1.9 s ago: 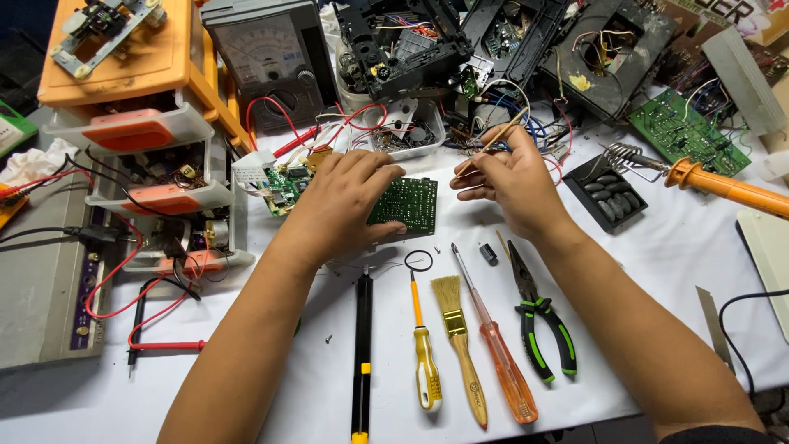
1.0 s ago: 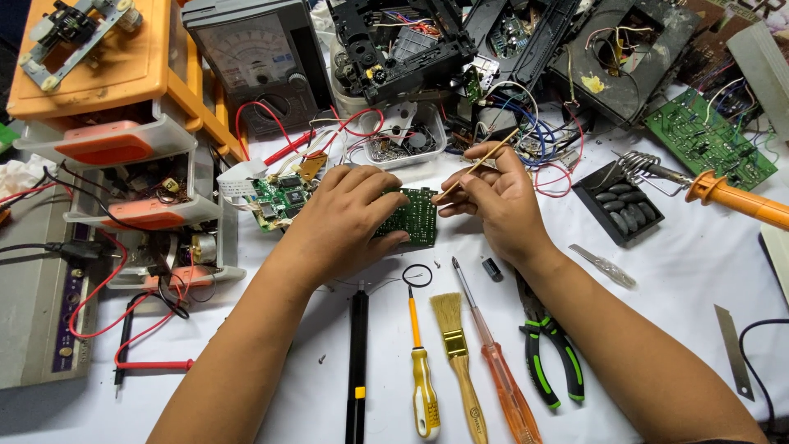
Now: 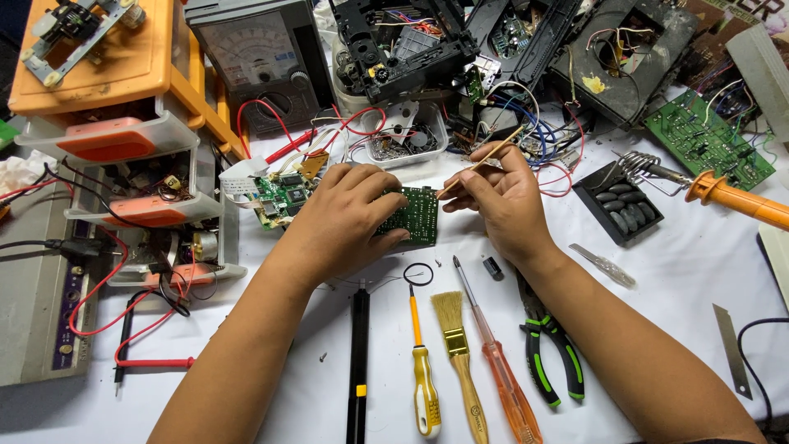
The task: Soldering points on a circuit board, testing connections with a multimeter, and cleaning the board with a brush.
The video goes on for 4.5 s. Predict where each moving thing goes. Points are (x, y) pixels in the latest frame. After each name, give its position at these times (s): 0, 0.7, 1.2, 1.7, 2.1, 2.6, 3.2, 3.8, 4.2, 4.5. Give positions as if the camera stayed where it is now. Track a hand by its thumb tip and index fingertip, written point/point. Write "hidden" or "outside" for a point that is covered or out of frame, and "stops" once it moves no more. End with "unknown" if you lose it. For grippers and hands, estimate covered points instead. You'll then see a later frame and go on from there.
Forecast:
thin wooden stick: (481, 162) (474, 183) (439, 218) (386, 127) (405, 146) (412, 159) (420, 171) (422, 175) hidden hidden
small grey metal blade: (603, 265) (603, 265) (603, 265) (603, 265) (600, 263) (556, 206) (504, 130) (442, 176) (431, 187) (433, 188)
left hand: (401, 232)/(400, 204) (406, 208)/(408, 188) (427, 193)/(432, 193) (379, 142)/(397, 143) (401, 162)/(416, 162) (407, 171)/(418, 166) (421, 183)/(424, 170) (419, 183)/(428, 173) (429, 191)/(439, 182) (431, 193)/(439, 185)
right hand: (465, 173)/(474, 155) (455, 187)/(468, 183) (434, 222)/(434, 232) (551, 202)/(541, 170) (637, 281)/(622, 278) (573, 226)/(570, 222) (526, 147)/(499, 163) (462, 180)/(449, 195) (442, 190)/(434, 209) (446, 192)/(435, 211)

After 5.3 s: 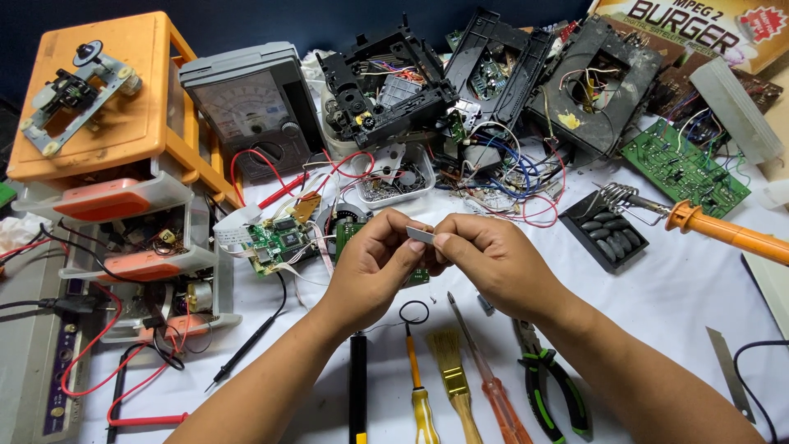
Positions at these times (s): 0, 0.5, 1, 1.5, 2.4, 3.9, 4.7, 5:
left hand: (422, 244)/(429, 232) (422, 244)/(428, 238) (429, 250)/(431, 246) (429, 252)/(426, 258) (428, 251)/(431, 246) (429, 246)/(432, 246) (430, 251)/(433, 247) (431, 252)/(427, 256)
right hand: (438, 236)/(430, 261) (438, 236)/(430, 262) (435, 241)/(436, 271) (437, 244)/(436, 276) (439, 243)/(447, 275) (443, 240)/(448, 271) (443, 244)/(450, 275) (441, 244)/(451, 277)

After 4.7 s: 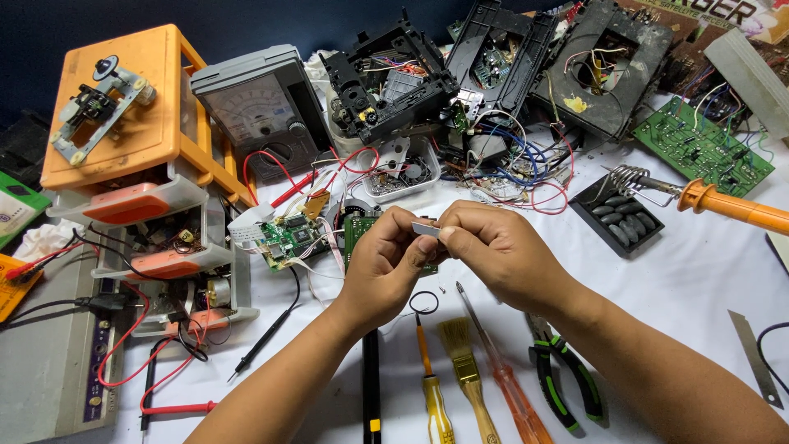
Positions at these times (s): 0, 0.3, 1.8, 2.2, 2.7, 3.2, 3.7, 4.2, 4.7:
small grey metal blade: (428, 231) (428, 232) (465, 181) (464, 181) (464, 181) (465, 180) (465, 180) (456, 180) (449, 190)
left hand: (431, 241)/(435, 237) (432, 242)/(430, 246) (423, 226)/(435, 218) (427, 227)/(434, 218) (434, 229)/(434, 218) (433, 229)/(437, 221) (423, 223)/(431, 210) (415, 219)/(426, 209) (420, 223)/(424, 223)
right hand: (443, 233)/(451, 263) (440, 233)/(452, 265) (481, 188)/(474, 219) (478, 189)/(473, 221) (479, 189)/(472, 221) (479, 190)/(472, 220) (479, 189)/(470, 219) (471, 187)/(459, 210) (464, 195)/(458, 214)

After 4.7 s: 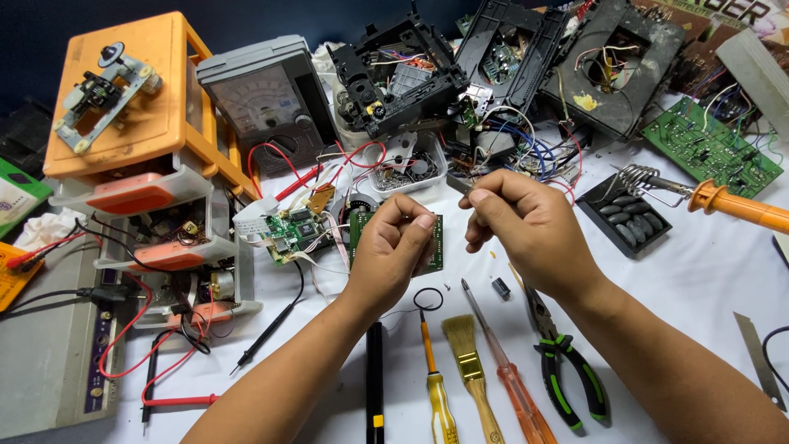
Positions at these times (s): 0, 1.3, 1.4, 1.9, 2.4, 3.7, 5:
thin wooden stick: (430, 217) hidden hidden hidden hidden hidden (399, 199)
small grey metal blade: (460, 186) (441, 218) (440, 221) (439, 223) (441, 223) (443, 226) hidden
left hand: (428, 219)/(432, 219) (438, 226)/(438, 220) (440, 229)/(440, 220) (442, 233)/(442, 225) (443, 233)/(439, 233) (444, 235)/(444, 231) (392, 205)/(395, 199)
right hand: (475, 191)/(468, 210) (459, 220)/(452, 238) (452, 224)/(448, 242) (452, 226)/(447, 247) (455, 226)/(453, 251) (454, 226)/(456, 251) (542, 234)/(555, 230)

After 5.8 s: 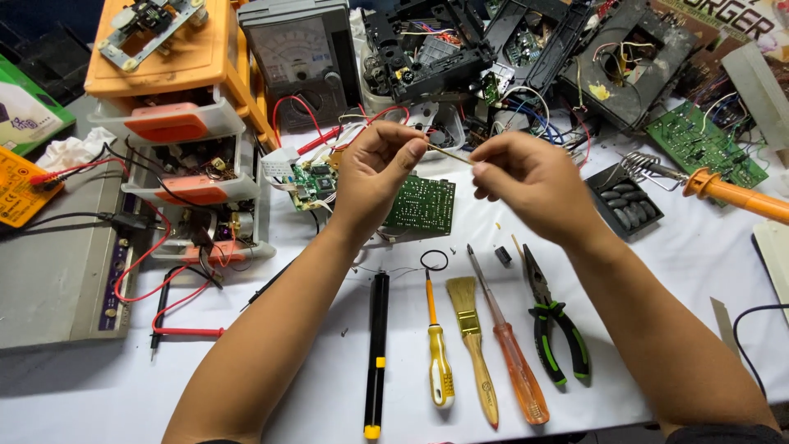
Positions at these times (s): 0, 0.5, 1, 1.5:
thin wooden stick: (451, 154) (512, 159) (502, 170) (494, 172)
left hand: (424, 144)/(420, 137) (456, 175)/(455, 172) (430, 121)/(423, 78) (433, 214)/(446, 137)
right hand: (479, 169)/(471, 158) (494, 161)/(478, 162) (482, 174)/(477, 172) (477, 177)/(471, 167)

